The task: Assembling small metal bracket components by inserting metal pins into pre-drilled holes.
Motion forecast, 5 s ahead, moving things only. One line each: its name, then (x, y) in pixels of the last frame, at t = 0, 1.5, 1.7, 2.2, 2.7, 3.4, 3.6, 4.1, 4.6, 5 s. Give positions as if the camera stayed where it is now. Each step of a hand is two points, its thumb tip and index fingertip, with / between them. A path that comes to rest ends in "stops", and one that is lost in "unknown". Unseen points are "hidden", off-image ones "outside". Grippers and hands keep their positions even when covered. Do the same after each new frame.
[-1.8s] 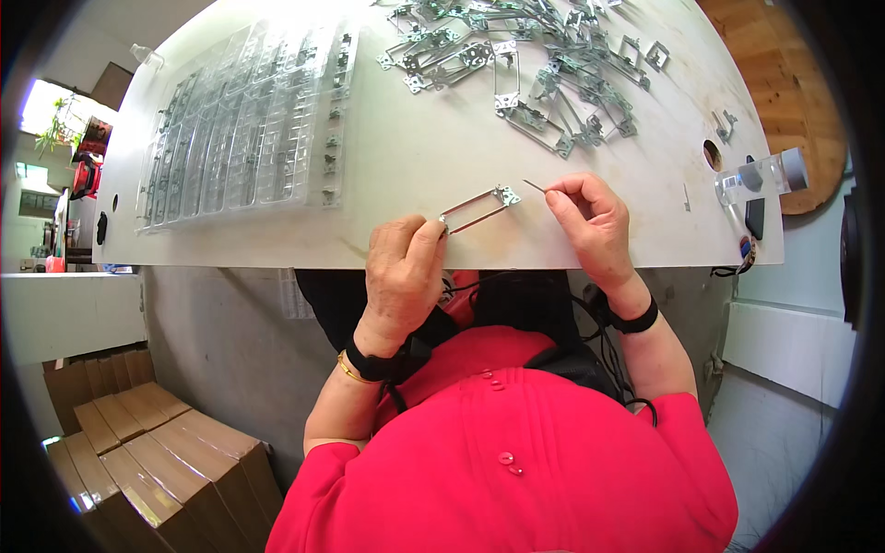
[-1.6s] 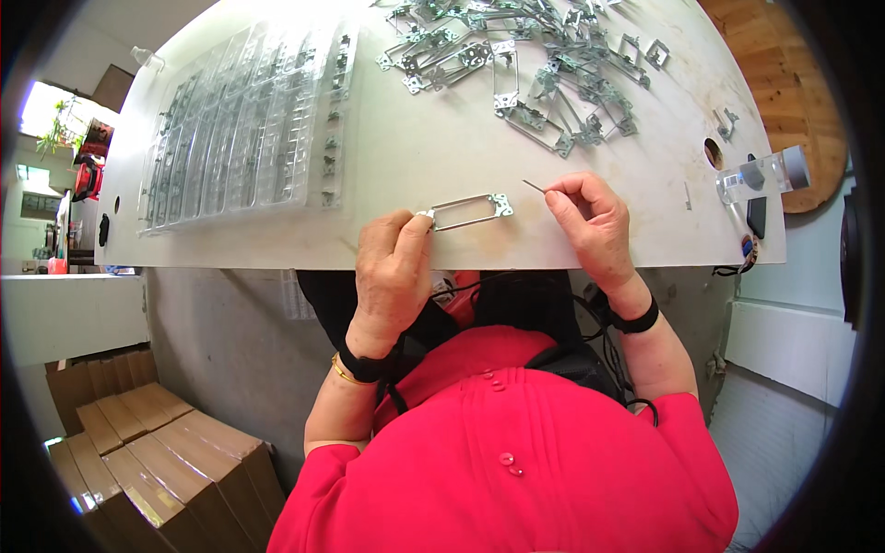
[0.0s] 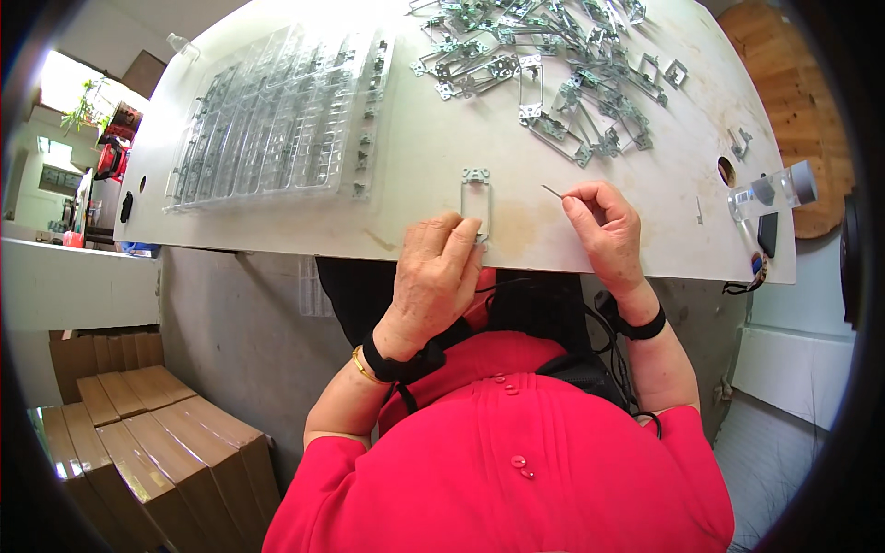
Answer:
rectangular metal bracket: (476, 207) (440, 222) (433, 216) (409, 203) (373, 199) (379, 211) (360, 220) (229, 136) (159, 90) (180, 81)
left hand: (474, 250)/(475, 220) (470, 253)/(477, 240) (467, 246)/(473, 236) (459, 233)/(456, 229) (443, 231)/(441, 223) (434, 239)/(435, 229) (420, 237)/(422, 230) (213, 125)/(215, 125) (213, 100)/(217, 97) (228, 96)/(234, 93)

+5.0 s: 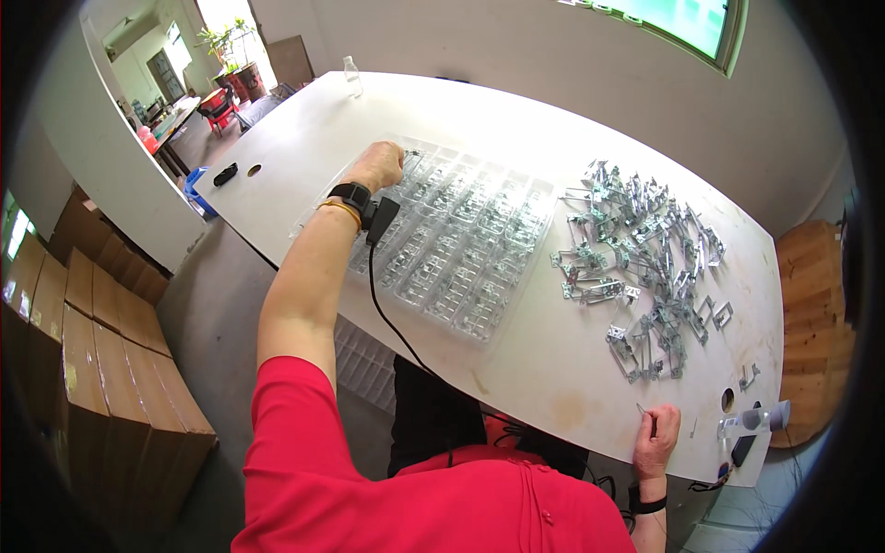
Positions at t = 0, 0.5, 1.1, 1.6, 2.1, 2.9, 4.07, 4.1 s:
rectangular metal bracket: (404, 162) (404, 161) (383, 153) (383, 163) stops
left hand: (392, 171)/(398, 171) (394, 174)/(402, 176) (395, 182)/(399, 183) (393, 184)/(398, 185) (393, 159)/(404, 154) (681, 510)/(708, 511) (646, 359)/(666, 332) (649, 335)/(668, 306)

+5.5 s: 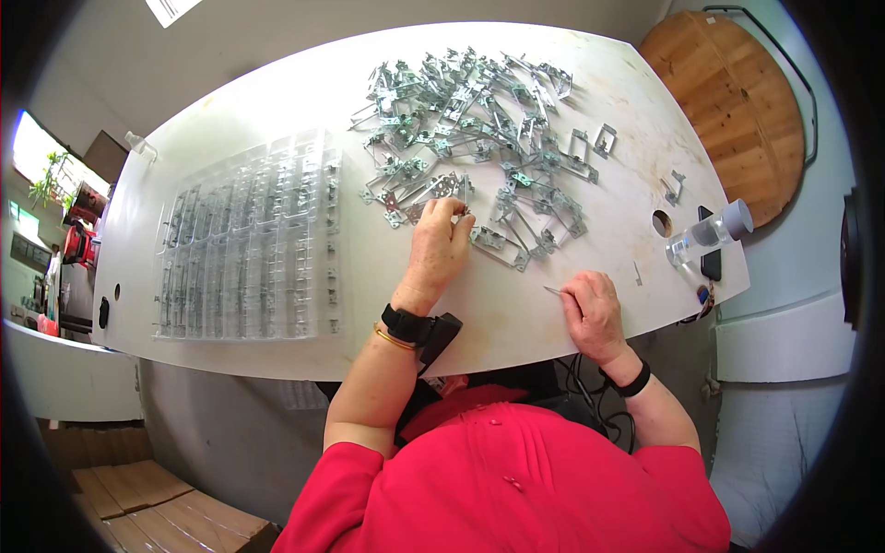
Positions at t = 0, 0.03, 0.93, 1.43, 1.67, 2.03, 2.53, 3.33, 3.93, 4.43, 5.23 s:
thin metal pin: (553, 290) (553, 289) (555, 289) (574, 277) (566, 268) hidden hidden hidden hidden hidden (562, 175)
rectangular metal bracket: (465, 210) (464, 209) (491, 231) (505, 235) (526, 245) (532, 255) (536, 255) (542, 247) (545, 249) (541, 244) (483, 191)
left hand: (469, 219)/(462, 210) (467, 216)/(461, 209) (485, 224)/(489, 228) (489, 221)/(493, 225) (504, 231)/(507, 235) (508, 234)/(512, 237) (508, 236)/(517, 237) (521, 247)/(523, 232) (521, 244)/(521, 244) (516, 246)/(518, 237) (467, 206)/(470, 194)
right hand: (566, 295)/(569, 291) (566, 295)/(569, 291) (568, 294)/(571, 291) (581, 284)/(583, 281) (578, 278)/(578, 275) (557, 272)/(558, 268) (562, 264)/(562, 264) (573, 244)/(572, 247) (575, 246)/(571, 250) (575, 238)/(569, 244) (569, 179)/(566, 183)

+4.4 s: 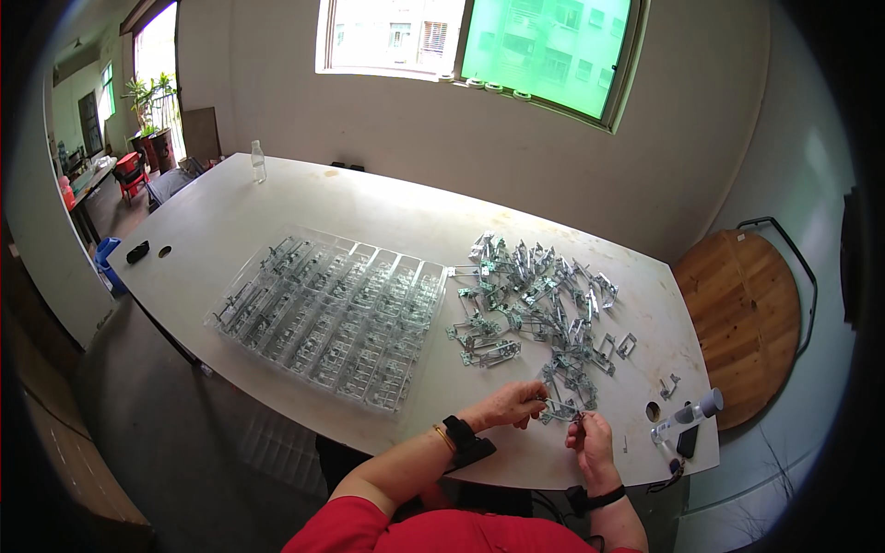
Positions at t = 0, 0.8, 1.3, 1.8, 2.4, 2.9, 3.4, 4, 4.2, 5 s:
thin metal pin: hidden (597, 362) (629, 354) (654, 320) (585, 370) (570, 377) (573, 374) (562, 349) (556, 347) (552, 361)
rectangular metal bracket: (560, 411) (537, 361) (531, 361) (533, 360) (529, 363) stops
left hand: (543, 406)/(546, 401) (522, 368)/(525, 360) (518, 365)/(521, 362) (520, 364)/(522, 362) (514, 368)/(516, 367) (512, 369)/(514, 368) stops
right hand: (585, 412)/(580, 416) (601, 365)/(597, 367) (636, 362)/(636, 362) (661, 332)/(659, 333) (599, 364)/(591, 367) (577, 377)/(582, 377) (578, 375)/(585, 374) (571, 354)/(564, 356) (564, 353)/(558, 355) (556, 365)/(560, 365)

